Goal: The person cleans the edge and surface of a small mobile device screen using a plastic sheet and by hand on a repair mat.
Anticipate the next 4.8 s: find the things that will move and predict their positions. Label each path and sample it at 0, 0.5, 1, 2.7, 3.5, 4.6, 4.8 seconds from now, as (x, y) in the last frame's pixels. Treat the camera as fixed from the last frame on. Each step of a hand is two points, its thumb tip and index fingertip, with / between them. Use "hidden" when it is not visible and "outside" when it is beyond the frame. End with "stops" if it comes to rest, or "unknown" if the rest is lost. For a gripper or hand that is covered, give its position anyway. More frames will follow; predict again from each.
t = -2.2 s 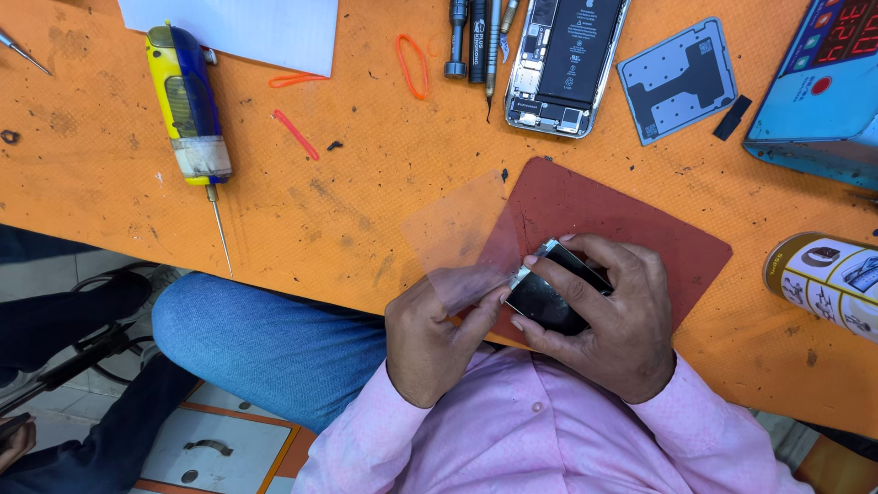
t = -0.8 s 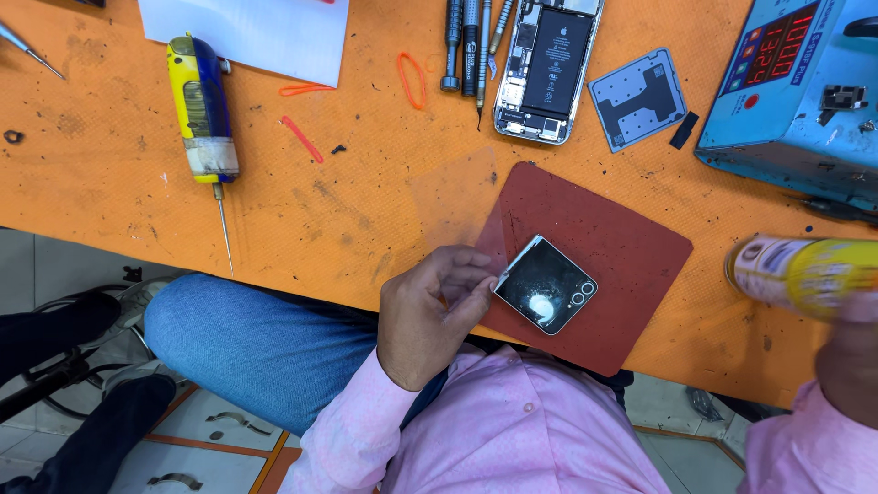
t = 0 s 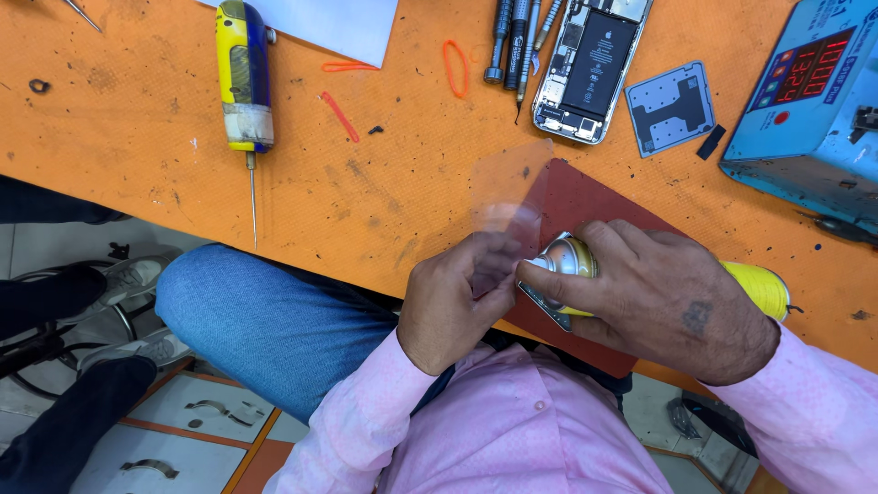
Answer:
clear plastic sheet: (508, 209) (517, 219) (484, 203) (509, 236) (515, 250) (496, 252) (505, 255)
yellow spray can: (665, 285) (808, 277) (811, 306) (805, 283) stops
left hand: (515, 280)/(512, 246) (516, 283)/(517, 251) (520, 272)/(515, 254) (521, 283)/(521, 265) (521, 281)/(518, 267) stops
right hand: (574, 322)/(524, 267) (706, 318)/(722, 240) (771, 350)/(820, 293) (705, 341)/(769, 302) (529, 306)/(551, 257) stops

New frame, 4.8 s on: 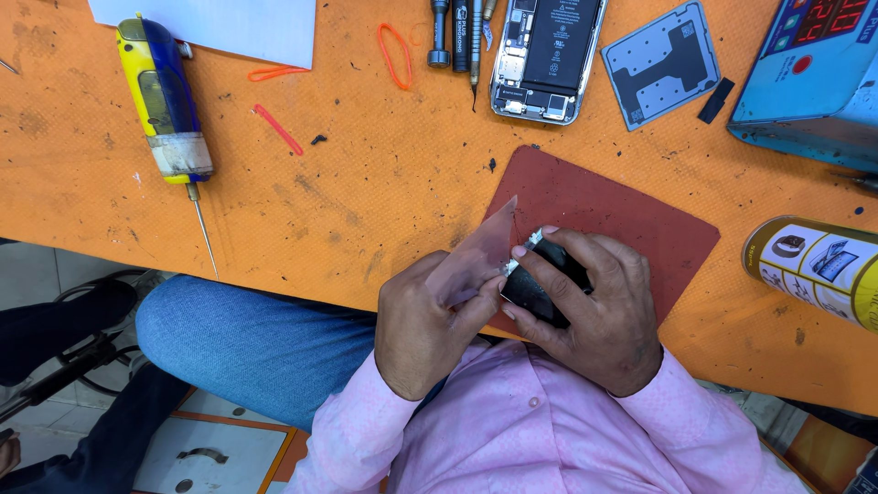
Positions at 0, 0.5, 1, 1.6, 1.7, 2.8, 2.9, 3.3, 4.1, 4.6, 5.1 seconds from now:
clear plastic sheet: (473, 257) (463, 248) (474, 256) (466, 262) (463, 263) (452, 252) (452, 254) (439, 275) (436, 281) (475, 272) (479, 241)
left hand: (499, 286)/(485, 272) (494, 286)/(487, 275) (499, 287)/(492, 236) (493, 291)/(490, 227) (492, 290)/(488, 233) (488, 292)/(479, 281) (487, 292)/(482, 282) (485, 296)/(478, 289) (486, 292)/(481, 287) (491, 291)/(485, 280) (488, 295)/(478, 286)

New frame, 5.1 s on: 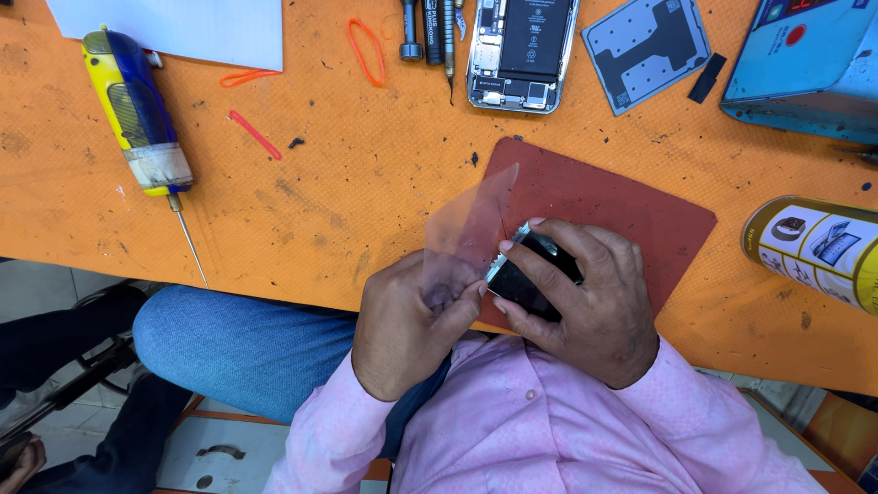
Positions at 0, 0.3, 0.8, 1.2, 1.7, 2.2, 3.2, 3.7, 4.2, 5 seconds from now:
clear plastic sheet: (466, 236) (461, 226) (418, 257) (418, 262) (422, 288) (420, 299) (407, 284) (402, 288) (395, 295) (439, 312)
left hand: (478, 291)/(468, 282) (480, 295)/(474, 286) (477, 282)/(477, 271) (479, 281)/(480, 268) (484, 279)/(485, 272) (483, 286)/(481, 279) (475, 290)/(475, 279) stops

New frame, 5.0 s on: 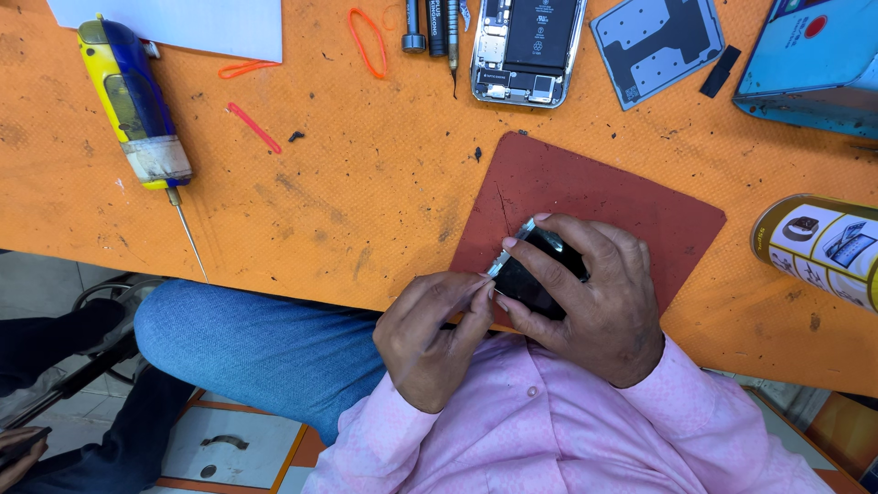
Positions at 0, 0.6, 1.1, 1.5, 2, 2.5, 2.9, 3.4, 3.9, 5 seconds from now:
small black folding phone: (538, 269) (539, 269) (536, 272) (537, 270) (537, 269) (538, 270) (539, 271) (541, 272) (545, 274) (577, 281)
clear plastic sheet: (442, 310) (438, 310) (415, 301) (398, 285) (397, 293) (387, 278) (402, 232) (428, 226) (429, 228) (504, 251)
left hand: (488, 289)/(476, 280) (488, 293)/(477, 284) (482, 297)/(471, 290) (476, 292)/(474, 279) (475, 293)/(474, 284) (475, 293)/(476, 284) (478, 282)/(478, 265) (480, 278)/(472, 262) (490, 288)/(488, 274) (510, 306)/(510, 285)
right hand: (504, 301)/(510, 243) (505, 302)/(511, 243) (505, 302)/(510, 246) (507, 301)/(510, 245) (507, 300)/(510, 244) (508, 301)/(511, 245) (509, 301)/(514, 245) (511, 303)/(526, 235) (511, 299)/(567, 256) (516, 302)/(614, 255)

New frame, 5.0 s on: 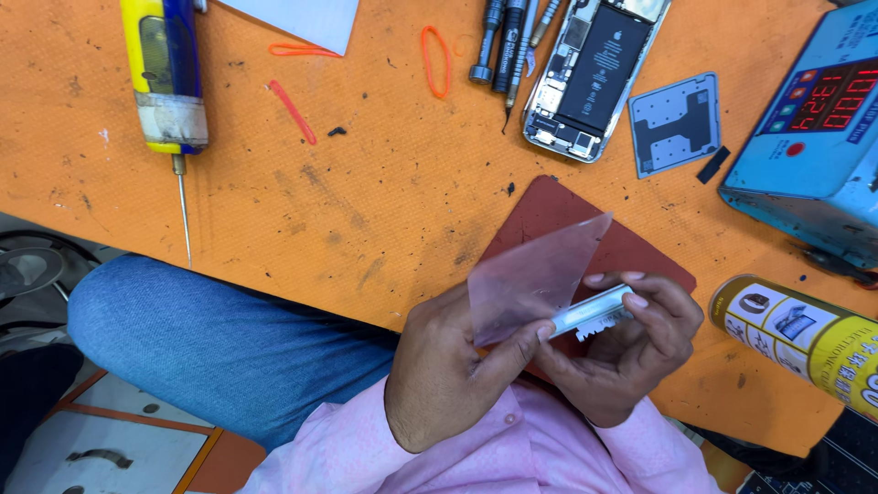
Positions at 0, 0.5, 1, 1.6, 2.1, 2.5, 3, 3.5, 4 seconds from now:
small black folding phone: (590, 316) (549, 292) (569, 293) (561, 290) (571, 276) (568, 272) (567, 270) (571, 256) (579, 261)
clear plastic sheet: (532, 279) (413, 207) stops
left hand: (538, 331)/(540, 311) (468, 271)/(378, 191) (549, 277)/(554, 252) (533, 268)/(540, 243) (532, 269)/(542, 242) (526, 284)/(536, 267) (521, 280)/(533, 264) (541, 263)/(544, 234) (550, 256)/(549, 220)
right hand: (521, 328)/(634, 298) (515, 306)/(590, 240) (522, 325)/(601, 240) (527, 325)/(585, 226) (544, 302)/(565, 230) (542, 287)/(583, 272) (542, 284)/(582, 288) (540, 279)/(589, 226) (533, 277)/(601, 217)

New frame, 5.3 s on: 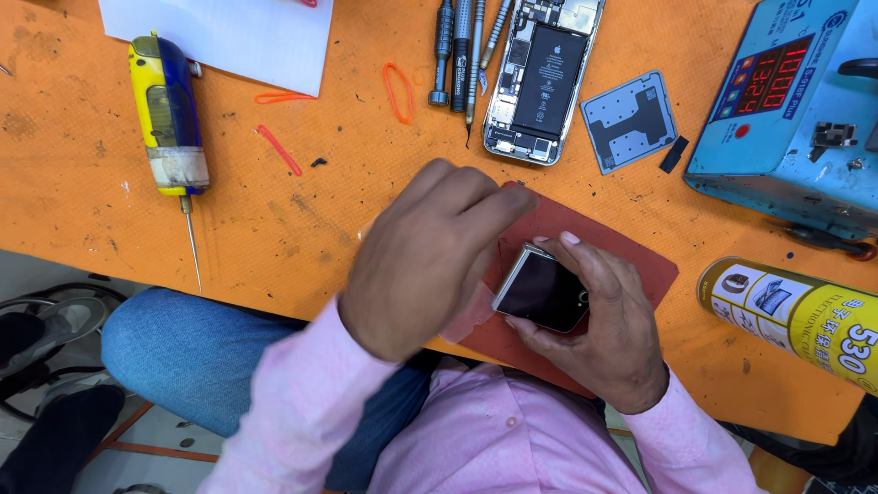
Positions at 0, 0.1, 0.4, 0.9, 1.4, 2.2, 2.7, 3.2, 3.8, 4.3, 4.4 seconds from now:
left hand: (487, 256)/(514, 215) (504, 253)/(514, 231) (519, 276)/(508, 270) (524, 286)/(523, 265) (525, 285)/(526, 268) (518, 289)/(517, 270) (515, 293)/(519, 277) (513, 301)/(520, 286) (517, 304)/(523, 288) (518, 302)/(522, 270) (521, 302)/(524, 268)
right hand: (516, 315)/(569, 239) (515, 314)/(569, 239) (520, 306)/(572, 246) (517, 307)/(575, 248) (511, 311)/(574, 256) (524, 301)/(567, 296) (527, 298)/(565, 304) (527, 298)/(557, 304) stops

